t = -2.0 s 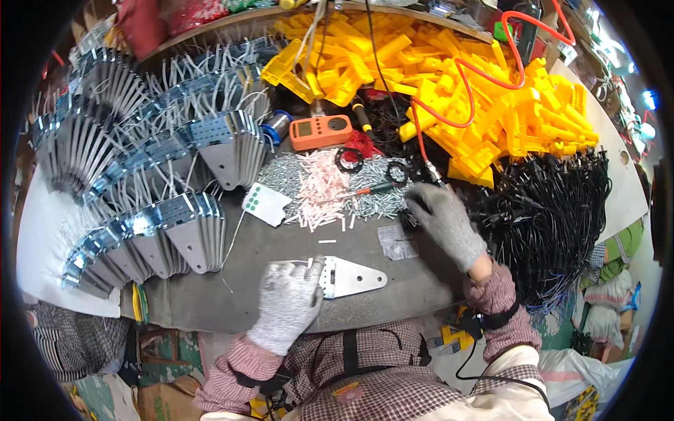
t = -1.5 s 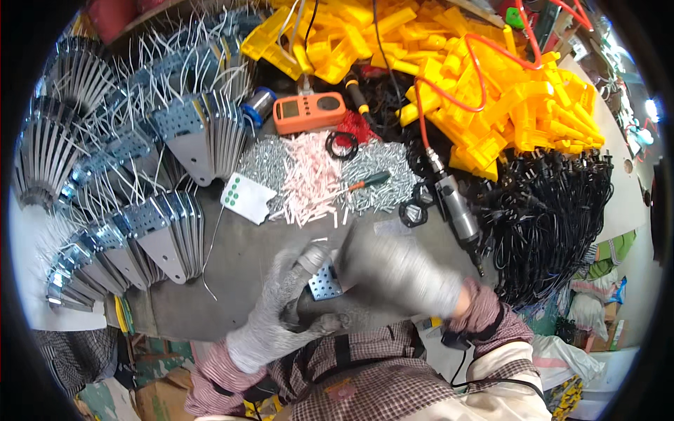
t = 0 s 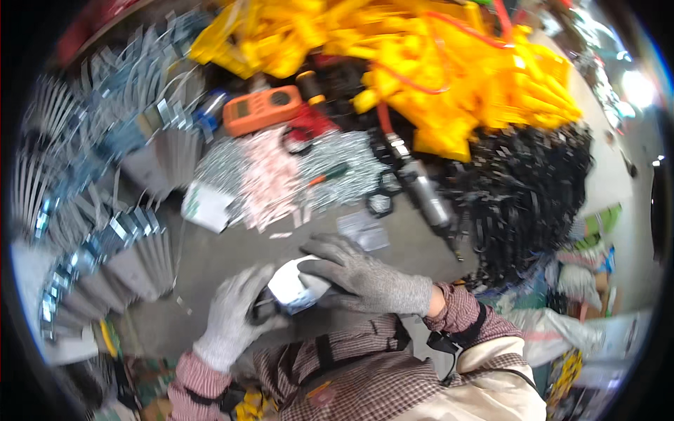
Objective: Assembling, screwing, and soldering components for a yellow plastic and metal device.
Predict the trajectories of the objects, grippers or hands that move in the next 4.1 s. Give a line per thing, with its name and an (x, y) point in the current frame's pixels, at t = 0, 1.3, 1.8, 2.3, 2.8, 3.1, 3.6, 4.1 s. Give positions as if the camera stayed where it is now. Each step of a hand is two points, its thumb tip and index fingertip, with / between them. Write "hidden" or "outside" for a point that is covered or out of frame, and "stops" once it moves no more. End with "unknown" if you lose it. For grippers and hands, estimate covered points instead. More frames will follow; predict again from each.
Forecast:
triangular metal heating plate: (295, 284) (312, 272) (314, 273) (312, 274) (304, 296) (305, 301) (344, 260) (316, 272)
yellow plastic handle housing: hidden (255, 301) (258, 300) (256, 311) (266, 312) (270, 314) (273, 313) (269, 309)
left hand: (285, 323)/(267, 269) (285, 344)/(273, 285) (286, 344)/(279, 277) (282, 358)/(285, 296) (293, 357)/(294, 292) (294, 359)/(295, 295) (296, 354)/(297, 299) (291, 355)/(295, 295)
right hand: (336, 293)/(315, 260) (354, 205)/(355, 178) (362, 170)/(365, 165) (352, 218)/(351, 210) (292, 280)/(284, 271) (298, 290)/(286, 278) (296, 296)/(274, 263) (341, 187)/(345, 178)

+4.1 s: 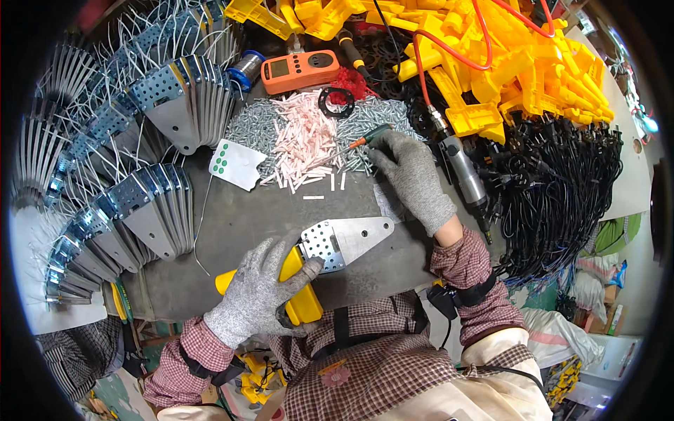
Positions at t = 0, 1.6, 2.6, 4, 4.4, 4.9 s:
triangular metal heating plate: (342, 240) (346, 239) (343, 248) (361, 236) (313, 258) (313, 258)
yellow plastic handle housing: (290, 276) (297, 279) (298, 285) (260, 269) (354, 272) (354, 262)
silver pneumatic screwdriver: (463, 172) (465, 168) (399, 197) (458, 183) (474, 171) (473, 172)
black ring gasket: hidden hidden (308, 259) hidden (323, 255) (323, 255)
left hand: (308, 326)/(319, 262) (317, 325)/(324, 262) (317, 328)/(324, 267) (355, 278)/(324, 244) (288, 298)/(271, 316) (338, 182)/(331, 167)
right hand: (374, 154)/(379, 146) (470, 194)/(482, 152) (417, 170)/(416, 157) (466, 167)/(434, 165) (481, 132)/(492, 104) (386, 283)/(367, 266)

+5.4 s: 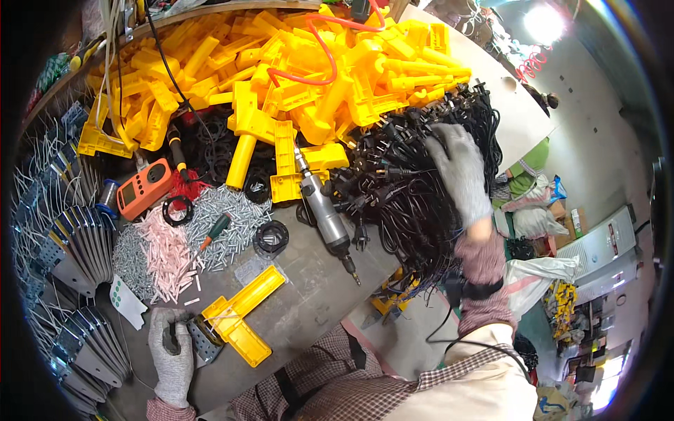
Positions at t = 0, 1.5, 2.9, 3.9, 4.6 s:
black power cord: hidden (268, 237) (241, 210) (243, 217) (262, 221)
left hand: (180, 325)/(182, 321) (183, 356)/(183, 349) (179, 309)/(175, 295) (191, 310)/(188, 294) (177, 303)/(173, 295)
right hand: (434, 138)/(439, 131) (299, 217)/(277, 208) (213, 300)/(206, 289) (199, 313)/(191, 291) (211, 310)/(207, 308)

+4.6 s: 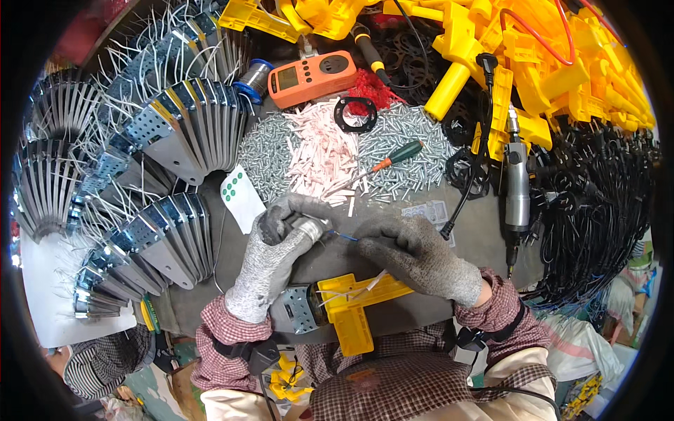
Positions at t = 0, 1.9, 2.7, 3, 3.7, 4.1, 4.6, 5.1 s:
black power cord: (474, 174) (485, 177) (486, 176) (491, 172) (484, 175) (484, 184) (478, 186) (473, 192)
black ring gasket: (355, 114) (355, 114) (361, 112) (416, 124) stops
small red indicator light wire: hidden hidden hidden hidden hidden (374, 249) (370, 241) (331, 257)
small white insulating sleeves: (324, 224) (362, 229) (391, 221) (398, 215) (415, 202) hidden hidden hidden
left hand: (324, 226)/(320, 213) (355, 228)/(359, 226) (344, 111)/(318, 105) (366, 95)/(377, 79) (364, 140)/(385, 123) (348, 292)/(368, 284) (373, 256)/(369, 249) (319, 272)/(322, 265)
right hand: (364, 249)/(357, 242) (371, 238)/(359, 221) (379, 233)/(375, 215) (375, 228)/(370, 206) (406, 193)/(378, 181) (386, 238)/(374, 226) (385, 237)/(378, 220) (374, 298)/(367, 269)

